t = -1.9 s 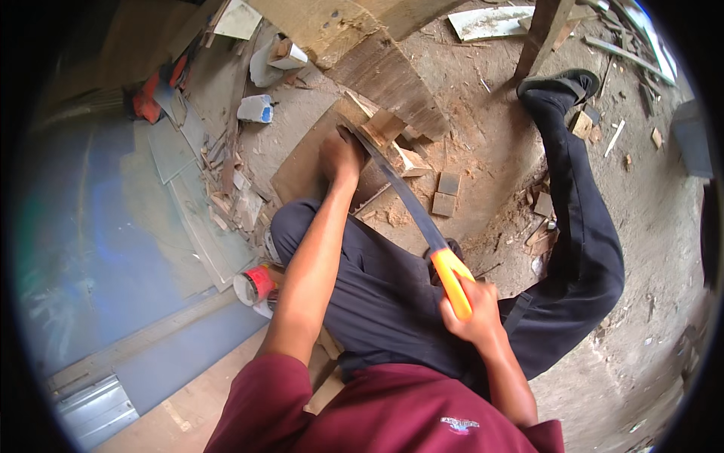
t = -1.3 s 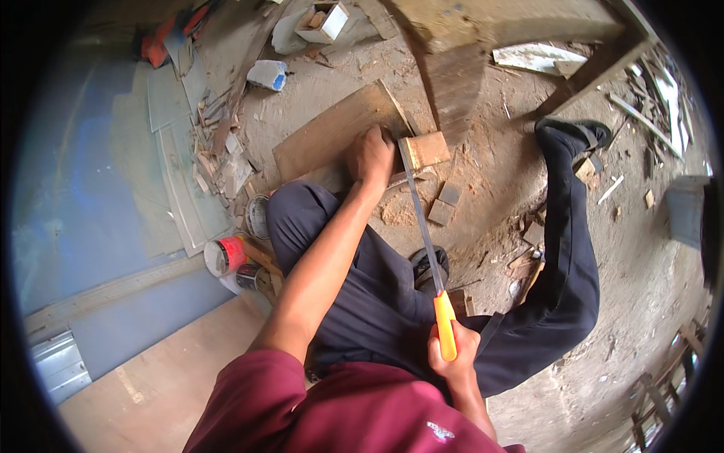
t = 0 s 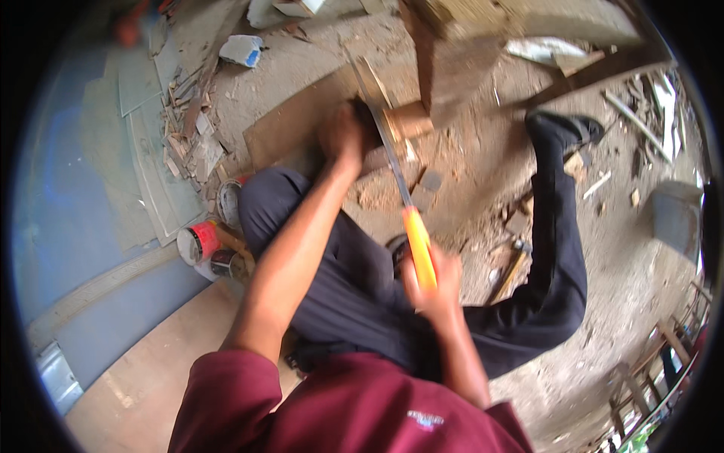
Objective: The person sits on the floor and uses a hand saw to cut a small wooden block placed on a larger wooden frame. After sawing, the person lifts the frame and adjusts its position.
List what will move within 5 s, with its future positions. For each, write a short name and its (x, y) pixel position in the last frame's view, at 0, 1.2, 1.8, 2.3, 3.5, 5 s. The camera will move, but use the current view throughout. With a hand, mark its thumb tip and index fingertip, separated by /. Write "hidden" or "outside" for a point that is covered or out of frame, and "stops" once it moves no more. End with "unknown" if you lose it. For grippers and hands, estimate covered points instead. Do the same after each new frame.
hand saw with orange handle: (400, 181) (430, 253) (398, 155) (466, 204) (423, 246) (416, 217)
wooden plank with notched end: (337, 149) (344, 147) (339, 142) (318, 126) (315, 130) (327, 151)
left hand: (359, 113)/(355, 119) (362, 101)/(360, 109) (364, 105)/(353, 109) (337, 80)/(325, 91) (347, 94)/(341, 93) (362, 122)/(355, 116)
right hand: (406, 267)/(410, 251) (435, 322)/(434, 323) (404, 231)/(413, 230) (460, 272)/(471, 260) (416, 308)/(422, 301) (417, 290)/(420, 293)

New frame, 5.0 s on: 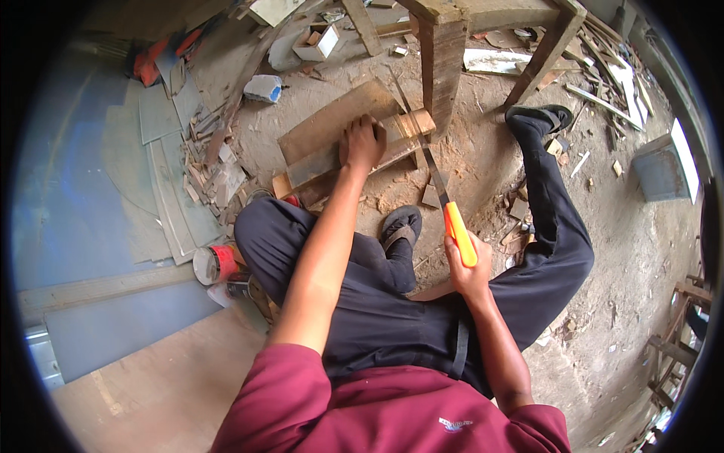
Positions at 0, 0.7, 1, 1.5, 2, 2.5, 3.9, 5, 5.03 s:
hand saw with orange handle: (434, 172) (421, 157) (427, 157) (434, 161) (438, 166) (439, 169) (438, 182) (459, 225) (457, 219)
wooden plank with notched end: (351, 153) (354, 155) (361, 156) (365, 158) (364, 165) stops
left hand: (378, 125)/(371, 123) (386, 121)/(383, 122) (390, 132)/(378, 128) (394, 127)/(389, 124) (391, 130)/(390, 129) (395, 129)/(391, 125) (388, 137)/(387, 140) (390, 127)/(385, 134) (388, 129)/(385, 135)
right hand: (447, 238)/(450, 245) (439, 208)/(443, 219) (445, 210)/(449, 220) (454, 216)/(461, 227) (457, 222)/(456, 225) (457, 221)/(457, 225) (454, 239)/(456, 238) (486, 285)/(482, 288) (479, 272)/(477, 274)

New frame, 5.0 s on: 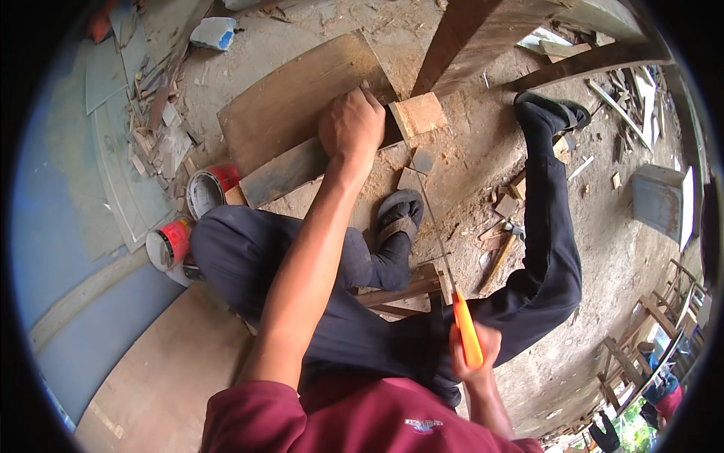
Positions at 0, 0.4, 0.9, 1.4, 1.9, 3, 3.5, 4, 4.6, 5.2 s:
hand saw with orange handle: (441, 243) (436, 223) (439, 220) (431, 201) (426, 193) (441, 218) (428, 200) (428, 194) (428, 221) (395, 129)
wooden plank with notched end: (330, 152) (334, 152) (334, 150) (336, 146) (330, 150) (331, 148) (335, 148) (334, 147) (329, 141) (312, 124)
left hand: (366, 100)/(360, 106) (369, 98)/(365, 109) (369, 91)/(363, 101) (359, 96)/(356, 107) (365, 95)/(361, 105) (368, 86)/(362, 102) (359, 91)/(353, 101) (359, 88)/(353, 97) (352, 89)/(347, 102) (348, 90)/(334, 85)
right hand: (456, 318)/(453, 316) (444, 300)/(444, 297) (450, 295)/(450, 297) (439, 286)/(440, 279) (438, 274)/(439, 271) (453, 307)/(455, 304) (440, 285)/(441, 281) (439, 277)/(441, 278) (439, 308)/(443, 293) (403, 216)/(407, 207)

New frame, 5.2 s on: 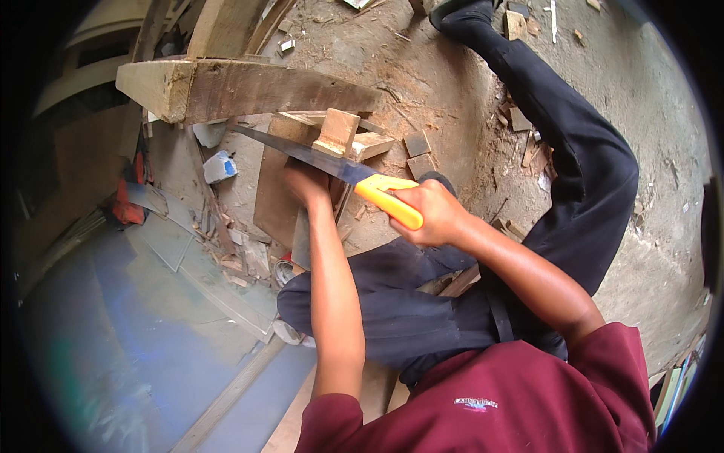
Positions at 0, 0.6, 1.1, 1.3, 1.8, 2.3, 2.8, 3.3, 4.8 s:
hand saw with orange handle: (337, 168) (400, 140) (552, 106) (546, 115) (545, 109) (535, 109) (530, 112) (521, 115) (478, 206)
wooden plank with notched end: (313, 193) (310, 188) (299, 194) (281, 213) (288, 219) (285, 197) (296, 207) (374, 166) (406, 96)
left hand: (314, 152)/(306, 156) (286, 141)/(299, 141) (315, 179)/(291, 149) (275, 190)/(275, 151) (289, 208)/(249, 162) (289, 165)/(230, 172) (292, 167)/(213, 182) (359, 126)/(264, 136) (297, 51)/(339, 33)
right hand: (394, 220)/(395, 210) (502, 266)/(509, 261) (545, 177)/(539, 189) (543, 178)/(537, 189) (542, 172)/(538, 184) (539, 171)/(532, 165) (535, 172)/(529, 158) (524, 186)/(523, 189) (501, 286)/(503, 280)

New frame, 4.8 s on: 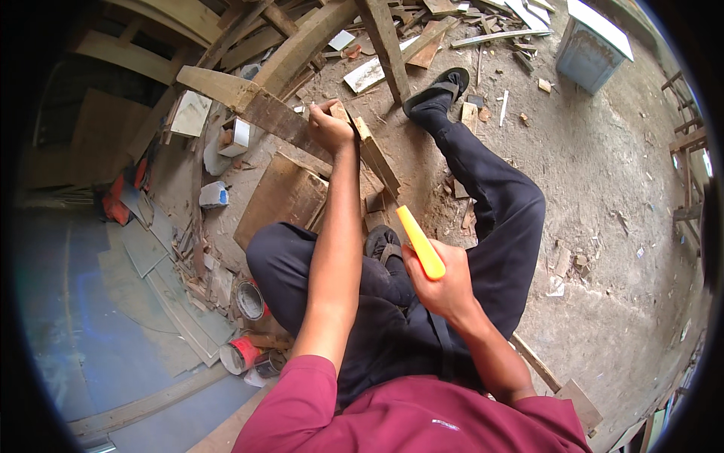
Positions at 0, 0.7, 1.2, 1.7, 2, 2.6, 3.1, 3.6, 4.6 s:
hand saw with orange handle: (390, 196) (390, 202) (403, 174) (395, 216) (382, 217) (408, 181) (406, 186) (408, 205) (403, 204)
wooden plank with notched end: (368, 151) (369, 153) (387, 159) (375, 161) (364, 160) (390, 162) (386, 169) (383, 164) (373, 155)
left hand: (309, 106)/(336, 102) (314, 111)/(334, 106) (353, 120)/(367, 118) (332, 122)/(349, 118) (303, 125)/(323, 117) (357, 128)/(373, 125) (351, 137)/(369, 132) (357, 133)/(371, 128) (330, 121)/(351, 114)
right hand: (410, 257)/(412, 256) (410, 267)/(413, 263) (411, 242)/(414, 248) (407, 270)/(413, 276) (400, 278)/(401, 279) (412, 239)/(415, 248) (409, 240)/(412, 251) (410, 253)/(413, 256) (408, 258)/(412, 269)

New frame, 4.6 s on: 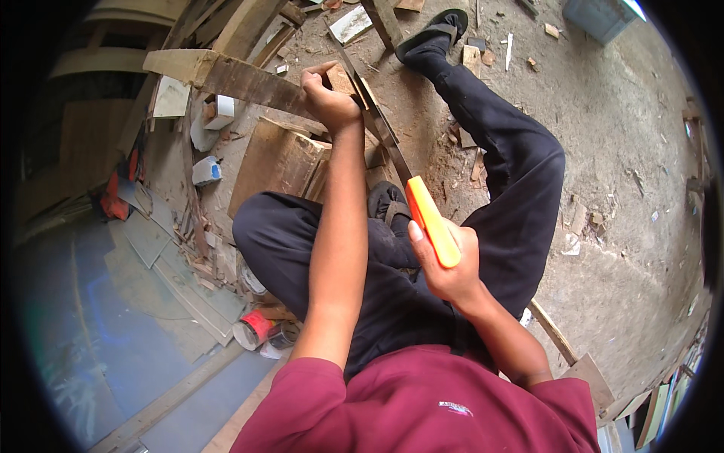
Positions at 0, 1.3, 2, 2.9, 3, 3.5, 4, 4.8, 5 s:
hand saw with orange handle: (402, 164) (404, 116) (295, 225) (291, 238) (295, 237) (302, 234) (260, 213) (253, 201) (283, 222)
wooden plank with notched end: (362, 108) (378, 90) (297, 196) (300, 203) (299, 203) (297, 201) stops
left hand: (308, 76)/(332, 65) (358, 39)/(357, 39) (228, 185)/(254, 178) (222, 188)/(244, 178) (222, 189)/(245, 179) (224, 193)/(244, 183) (225, 190)/(244, 178) (233, 192)/(248, 172) (230, 194)/(246, 174)
right hand: (412, 228)/(417, 240) (413, 187)/(416, 193) (337, 265)/(357, 267) (328, 280)/(351, 283) (334, 279)/(355, 281) (353, 288)/(365, 274) (299, 250)/(317, 248) (291, 236)/(299, 234) (317, 257)/(309, 241)

